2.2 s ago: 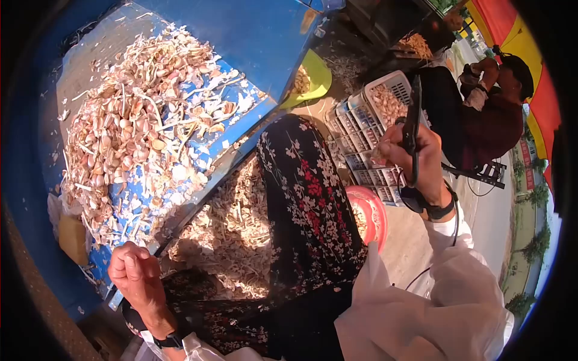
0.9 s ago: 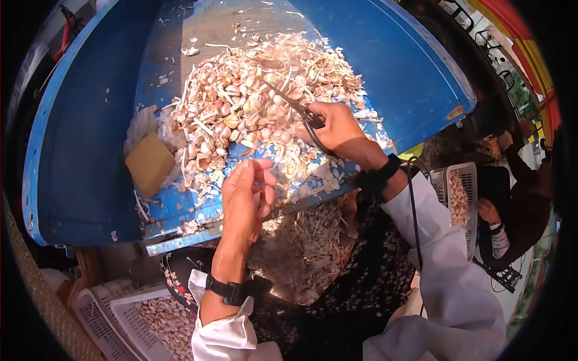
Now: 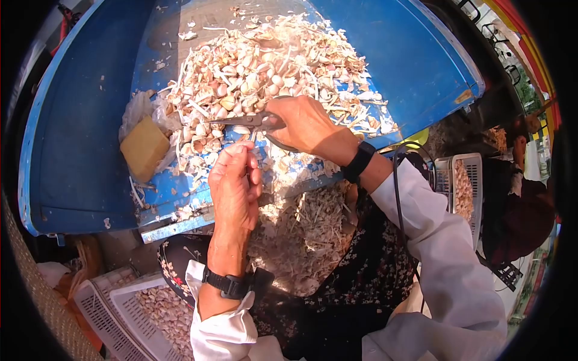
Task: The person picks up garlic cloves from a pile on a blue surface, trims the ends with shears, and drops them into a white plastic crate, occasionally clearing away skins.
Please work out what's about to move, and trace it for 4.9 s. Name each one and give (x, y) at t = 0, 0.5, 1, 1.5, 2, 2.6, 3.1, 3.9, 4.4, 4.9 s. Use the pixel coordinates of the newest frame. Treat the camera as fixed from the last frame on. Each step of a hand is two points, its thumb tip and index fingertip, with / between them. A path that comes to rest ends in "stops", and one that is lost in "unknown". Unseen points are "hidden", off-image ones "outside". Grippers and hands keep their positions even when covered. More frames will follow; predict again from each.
black-handled metal shears: (255, 121) (249, 110) (252, 126) (276, 147) (266, 138) (227, 118) (243, 106) (253, 92) (242, 127) (251, 103)
handful of garlic cloves: hidden hidden (247, 148) (223, 146) (211, 148) (213, 176) (211, 176) (208, 176) (208, 178) (209, 181)
garlic clove: hidden hidden hidden hidden hidden hidden hidden (245, 126) (237, 144) (238, 142)
left hand: (239, 145)/(249, 145) (234, 149)/(237, 143) (244, 143)/(251, 135) (215, 147)/(220, 129) (200, 148)/(207, 132) (188, 157)/(202, 149) (216, 150)/(230, 147) (218, 145)/(222, 133) (229, 148)/(246, 144) (229, 145)/(237, 138)
right hand: (275, 128)/(279, 118) (267, 119)/(270, 109) (256, 157)/(261, 143) (278, 169)/(301, 142) (258, 172)/(290, 174) (240, 129)/(244, 122) (250, 117)/(263, 109) (244, 124)/(256, 115) (242, 148)/(251, 130) (241, 141)/(248, 134)

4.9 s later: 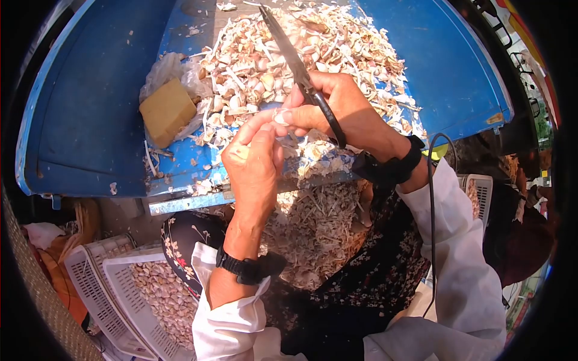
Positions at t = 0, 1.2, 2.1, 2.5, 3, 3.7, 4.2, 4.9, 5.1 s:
black-handled metal shears: (303, 79) (324, 134) (324, 92) (300, 101) (331, 71) (280, 95) (296, 88) (347, 90) (359, 92)
handful of garlic cloves: (240, 155) (255, 163) (263, 167) (267, 162) (262, 146) (267, 152) (276, 156) (299, 155) (295, 153)
garlic clove: (281, 118) (265, 123) (294, 130) (273, 132) (260, 119) hidden hidden hidden hidden
left hand: (271, 120)/(278, 115) (265, 132)/(256, 114) (292, 131)/(296, 117) (279, 131)/(275, 118) (239, 120)/(256, 104) (283, 127)/(298, 130) (257, 119)/(284, 130) (287, 120)/(304, 130) (283, 119)/(297, 124)
right hand: (286, 118)/(293, 112) (337, 145)/(351, 134) (306, 124)/(308, 114) (290, 124)/(300, 114) (327, 92)/(334, 88) (304, 100)/(303, 94) (310, 97)/(311, 91) (352, 110)/(359, 102) (363, 131)/(363, 118)

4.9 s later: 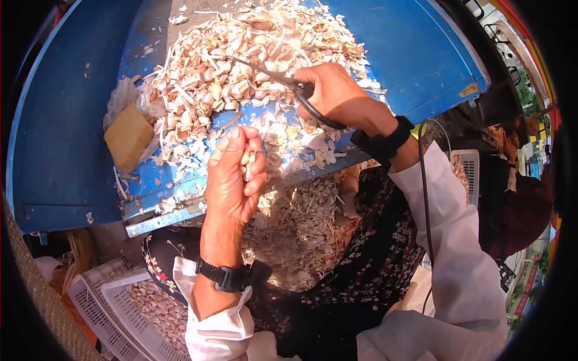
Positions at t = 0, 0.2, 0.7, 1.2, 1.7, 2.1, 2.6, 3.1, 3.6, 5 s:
black-handled metal shears: (294, 86) (301, 86) (279, 92) (275, 128) (266, 193) (297, 149) (295, 92) (266, 89) (263, 91) (278, 73)
handful of garlic cloves: (247, 162) (243, 160) (110, 283) hidden hidden hidden hidden hidden hidden hidden
handful of garlic cloves: hidden hidden hidden hidden hidden (245, 155) (237, 149) (238, 157) hidden (219, 158)
left hand: (230, 129)/(249, 136) (226, 129)/(242, 130) (90, 275)/(96, 270) (149, 267)/(148, 245) (281, 172)/(269, 146) (248, 156)/(253, 142) (241, 154)/(245, 138) (212, 127)/(248, 127) (231, 131)/(240, 131) (199, 150)/(223, 134)
right hand: (301, 105)/(309, 96) (310, 127)/(310, 113) (300, 93)/(299, 91) (270, 143)/(269, 123) (280, 191)/(280, 178) (305, 160)/(322, 144) (295, 109)/(313, 100) (265, 116)/(277, 106) (280, 99)/(278, 93) (274, 93)/(289, 84)

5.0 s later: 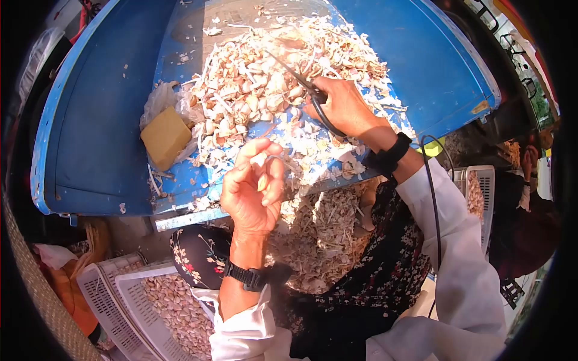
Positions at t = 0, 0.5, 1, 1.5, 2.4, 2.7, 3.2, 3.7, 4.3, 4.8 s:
black-handled metal shears: (311, 90) (275, 114) (303, 134) (311, 109) (324, 93) (316, 97) (314, 143) (336, 88) (330, 80) (295, 115)
handful of garlic cloves: (259, 162) (275, 140) (249, 140) (250, 144) hidden hidden (267, 140) (268, 164) (263, 167) (246, 171)
garlic clove: hidden hidden hidden hidden hidden hidden hidden hidden (315, 107) (265, 136)
left hand: (242, 154)/(264, 142) (279, 141)/(277, 129) (247, 142)/(257, 141) (248, 145)/(252, 134) (258, 140)/(269, 136) (290, 141)/(291, 134) (266, 141)/(273, 138) (241, 148)/(263, 136) (277, 142)/(287, 136) (253, 138)/(268, 136)
right hand: (307, 108)/(320, 100) (284, 143)/(293, 139) (307, 166)/(331, 136) (301, 130)/(324, 134) (325, 101)/(340, 100) (308, 123)/(319, 115) (312, 163)/(335, 142) (332, 106)/(339, 97) (322, 105)/(324, 102) (273, 139)/(283, 132)

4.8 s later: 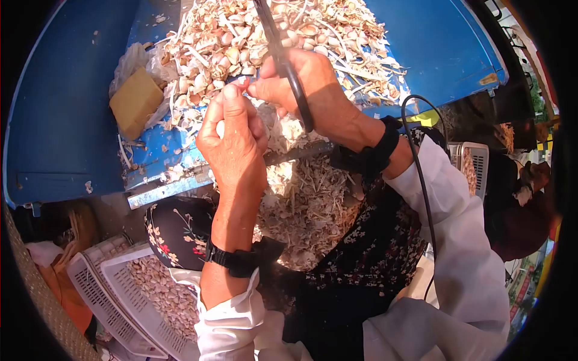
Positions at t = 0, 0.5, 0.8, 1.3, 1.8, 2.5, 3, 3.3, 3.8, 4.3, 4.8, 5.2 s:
black-handled metal shears: (282, 61) (277, 218) (268, 224) (291, 218) (382, 54) (289, 78) (300, 76) (296, 95) (280, 34) (272, 39) (273, 104) (294, 92)
handful of garlic cloves: (222, 128) (148, 211) (154, 263) hidden hidden hidden (259, 96) (241, 101) (236, 93) (253, 119) (240, 120) (230, 121)
left hand: (230, 87)/(250, 87) (127, 195)/(139, 175) (111, 250)/(140, 260) (129, 279)/(144, 277) (304, 263)/(321, 229) (288, 103)/(298, 98) (252, 92)/(266, 96) (252, 92)/(261, 100) (230, 87)/(239, 73) (239, 86)/(253, 86) (264, 89)/(272, 85) (260, 104)/(252, 90)
right hand: (255, 89)/(268, 83) (286, 220)/(287, 217) (278, 222)/(278, 219) (286, 230)/(298, 218) (369, 76)/(378, 73) (293, 107)/(302, 84) (295, 106)/(318, 83) (302, 111)/(322, 90) (295, 42)/(299, 33) (277, 45)/(287, 44) (275, 108)/(275, 85) (300, 113)/(314, 83)

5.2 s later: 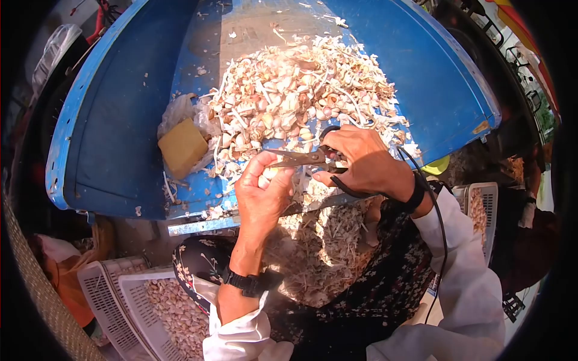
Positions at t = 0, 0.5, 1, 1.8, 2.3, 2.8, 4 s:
black-handled metal shears: (316, 159) (322, 166) (280, 104) (307, 101) (301, 117) (284, 119) (305, 137)
garlic clove: hidden hidden hidden hidden hidden (279, 142) (249, 164)
left hand: (290, 168)/(284, 155) (283, 183)/(275, 166) (145, 257)/(140, 243) (260, 234)/(268, 230) (348, 335)/(348, 328) (276, 162)/(257, 140) (238, 164)/(240, 148)
right hand: (320, 176)/(332, 151) (332, 172)/(346, 164) (284, 117)/(290, 110) (293, 141)/(303, 130) (309, 128)/(310, 118) (288, 140)/(292, 127) (292, 159)/(307, 161)

